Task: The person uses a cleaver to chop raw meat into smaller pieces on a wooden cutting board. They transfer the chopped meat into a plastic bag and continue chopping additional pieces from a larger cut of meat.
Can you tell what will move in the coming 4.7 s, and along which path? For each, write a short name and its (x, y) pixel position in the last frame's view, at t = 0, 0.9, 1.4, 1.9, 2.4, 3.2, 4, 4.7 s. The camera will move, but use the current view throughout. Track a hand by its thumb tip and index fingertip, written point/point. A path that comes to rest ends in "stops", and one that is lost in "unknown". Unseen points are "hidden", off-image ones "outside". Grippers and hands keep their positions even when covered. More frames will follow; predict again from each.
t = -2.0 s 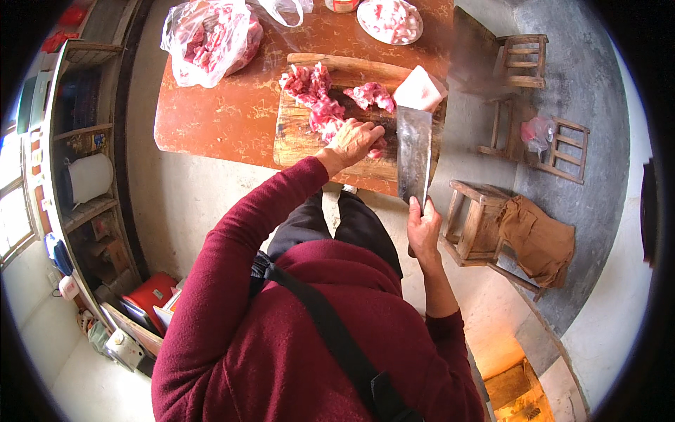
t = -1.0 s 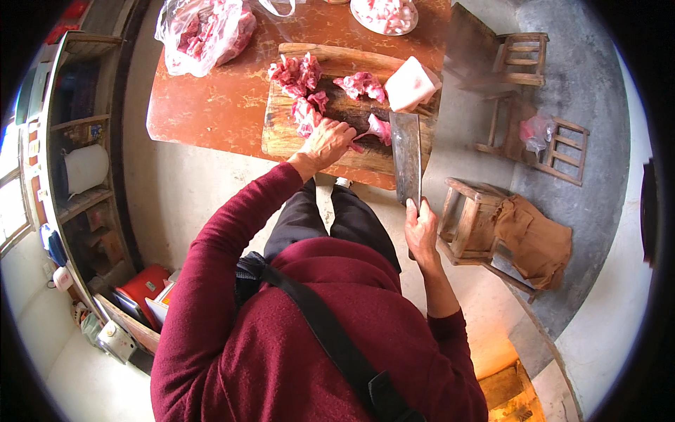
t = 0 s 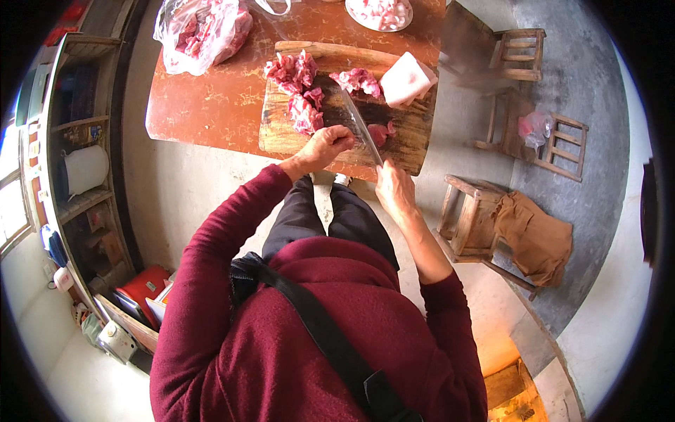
steel meat cleaver: (362, 129) (424, 149) (421, 143) (381, 136) (355, 130) (312, 133) (302, 128) (388, 132)
medium piece of raw meat: (306, 112) (306, 112) (306, 112) (292, 111) (288, 111) (288, 115) (295, 123) (304, 120)
small piece of raw meat: (380, 133) (381, 137) (383, 119) stops
left hand: (350, 141)/(348, 142) (380, 141)/(382, 129) (353, 120)/(351, 98) (288, 109)/(294, 105) (299, 120)/(291, 119) (305, 144)/(292, 123) (308, 143)/(298, 130) (301, 116)/(330, 117)
right hand: (379, 168)/(384, 171) (417, 190)/(418, 195) (418, 185)/(419, 191) (391, 178)/(395, 184) (375, 172)/(382, 178) (343, 159)/(352, 161) (338, 154)/(344, 155) (399, 174)/(405, 180)

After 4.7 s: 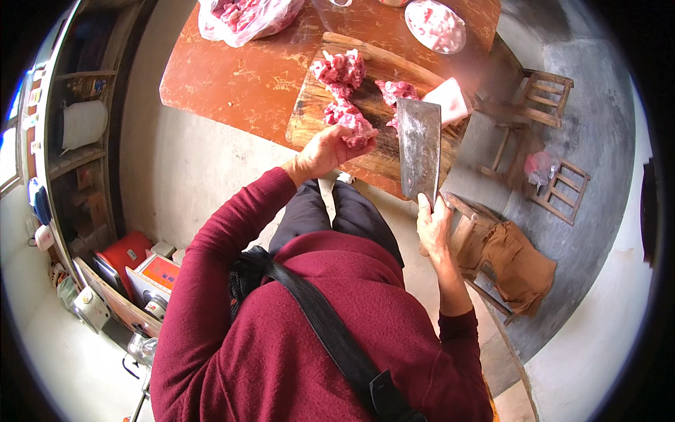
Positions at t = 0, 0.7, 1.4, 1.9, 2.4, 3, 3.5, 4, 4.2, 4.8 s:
steel meat cleaver: (420, 151) (376, 133) (325, 115) (421, 131) (403, 146) (404, 148) (402, 149) (387, 161) (399, 141) (397, 140)
large chunk of raw meat: (340, 70) (340, 70) (340, 70) (340, 70) (341, 84) (352, 82) (400, 214) (363, 108) (358, 103) (344, 103)
medium piece of raw meat: (351, 124) (329, 123) (323, 121) (374, 114) (365, 107) (365, 107) (365, 107) hidden hidden hidden
left hand: (343, 117)/(369, 124) (332, 136)/(333, 128) (322, 136)/(325, 124) (385, 127)/(379, 100) (329, 86)/(323, 70) (318, 84)/(331, 73) (254, 296)/(283, 203) (330, 109)/(345, 100) (331, 97)/(343, 94) (337, 111)/(328, 96)
right hand: (422, 195)/(425, 200) (397, 176)/(402, 180) (365, 149)/(365, 144) (419, 176)/(422, 183) (409, 191)/(414, 200) (406, 192)/(409, 194) (403, 194)/(404, 201) (396, 184)/(403, 187) (409, 177)/(415, 175) (405, 177)/(411, 181)

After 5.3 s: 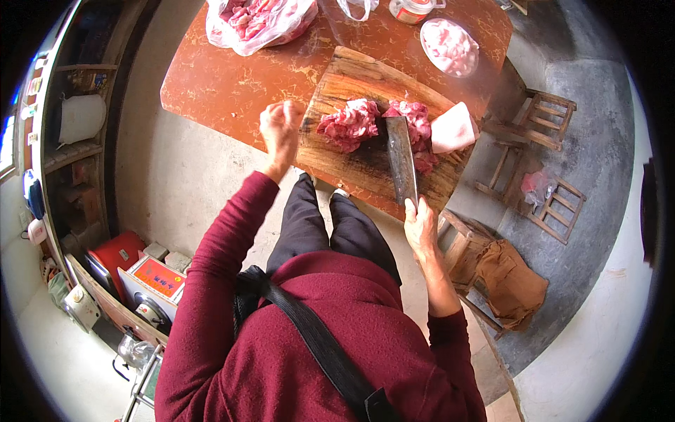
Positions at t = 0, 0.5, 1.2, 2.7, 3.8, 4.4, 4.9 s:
steel meat cleaver: (401, 161) (403, 162) (403, 161) (349, 114) (335, 96) (359, 135) (333, 109)
large chunk of raw meat: (349, 124) (358, 125) (344, 121) (348, 122) (343, 116) (344, 130) (336, 121)
left hand: (295, 106)/(297, 109) (350, 137)/(339, 121) (333, 152)/(329, 139) (344, 130)/(344, 119) (342, 133)/(340, 125) (338, 133)/(337, 126) (335, 134)/(332, 124)
right hand: (408, 200)/(412, 204) (409, 200)/(414, 203) (408, 200)/(413, 203) (366, 159)/(372, 164) (351, 139)/(359, 145) (377, 178)/(385, 181) (358, 157)/(359, 158)

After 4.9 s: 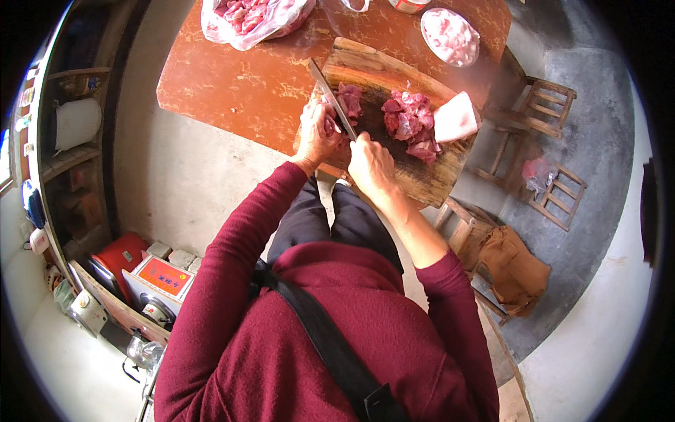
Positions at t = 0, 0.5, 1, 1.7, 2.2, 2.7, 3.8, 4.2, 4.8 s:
steel meat cleaver: (333, 101) (339, 112) (330, 95) (347, 111) (379, 138) (392, 137) (365, 140) (379, 136) (353, 142)
large chunk of raw meat: (336, 113) (339, 115) (343, 120) (342, 134) (342, 133) (343, 113) (336, 119) stops
left hand: (336, 125)/(333, 116) (338, 134)/(347, 121) (343, 130)/(349, 121) (343, 132)/(346, 124) (337, 134)/(344, 122) (336, 102)/(334, 98) (328, 113)/(316, 111) (330, 127)/(323, 117) (338, 131)/(335, 119)
right hand: (360, 148)/(361, 149) (380, 144)/(381, 145) (362, 137)/(367, 129) (380, 147)/(384, 147) (403, 174)/(409, 176) (406, 179)/(412, 181) (390, 182)/(396, 185) (394, 178)/(400, 182) (378, 184)/(382, 183)

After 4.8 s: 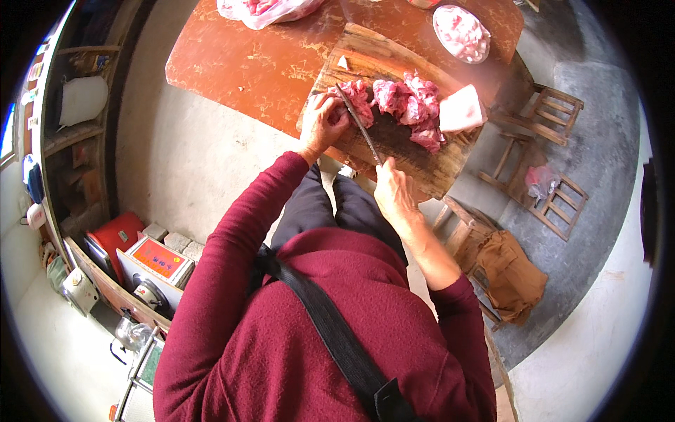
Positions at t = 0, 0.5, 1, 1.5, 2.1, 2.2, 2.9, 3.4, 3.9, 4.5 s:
steel meat cleaver: (360, 127) (363, 125) (363, 126) (353, 105) (345, 81) (350, 88) (369, 129) (360, 99) (399, 138) (430, 146)
large chunk of raw meat: (349, 105) (350, 107) (351, 109) (346, 106) (346, 106) (343, 108) (338, 113) (332, 115) (340, 106) (366, 95)
left hand: (345, 115)/(343, 103) (347, 116)/(347, 104) (348, 119)/(347, 107) (349, 119)/(348, 106) (350, 120)/(350, 109) (350, 119)/(348, 107) (344, 124)/(343, 106) (330, 112)/(333, 93) (328, 104)/(341, 81) (371, 108)/(369, 84)
right hand: (382, 171)/(386, 171) (381, 166)/(386, 167) (377, 165)/(383, 169) (373, 151)/(375, 154) (362, 127)/(367, 128) (367, 131)/(375, 137) (383, 171)/(389, 177) (373, 139)/(381, 144) (404, 182)/(410, 188) (420, 193)/(422, 200)

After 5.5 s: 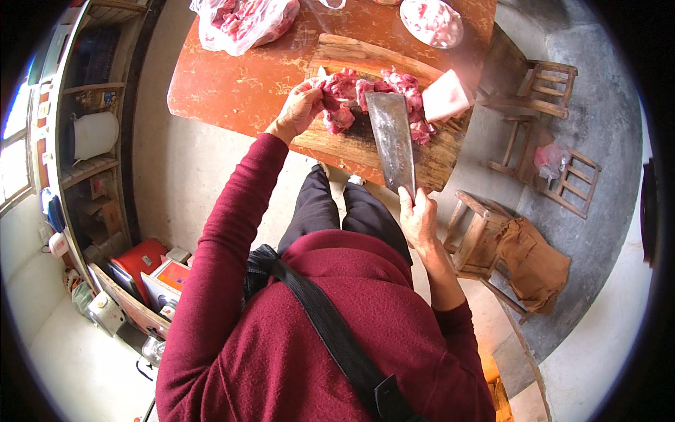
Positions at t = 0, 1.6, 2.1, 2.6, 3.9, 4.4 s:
steel meat cleaver: (392, 142) (357, 109) (327, 89) (338, 100) (407, 145) (427, 151)
left hand: (325, 86)/(331, 82) (330, 106)/(326, 99) (333, 110)/(331, 102) (334, 113)/(333, 107) (333, 98)/(340, 88) (360, 107)/(357, 88)
right hand: (401, 190)/(407, 191) (382, 147)/(390, 149) (360, 121)/(364, 121) (373, 136)/(375, 135) (414, 190)/(418, 193) (427, 192)/(428, 195)

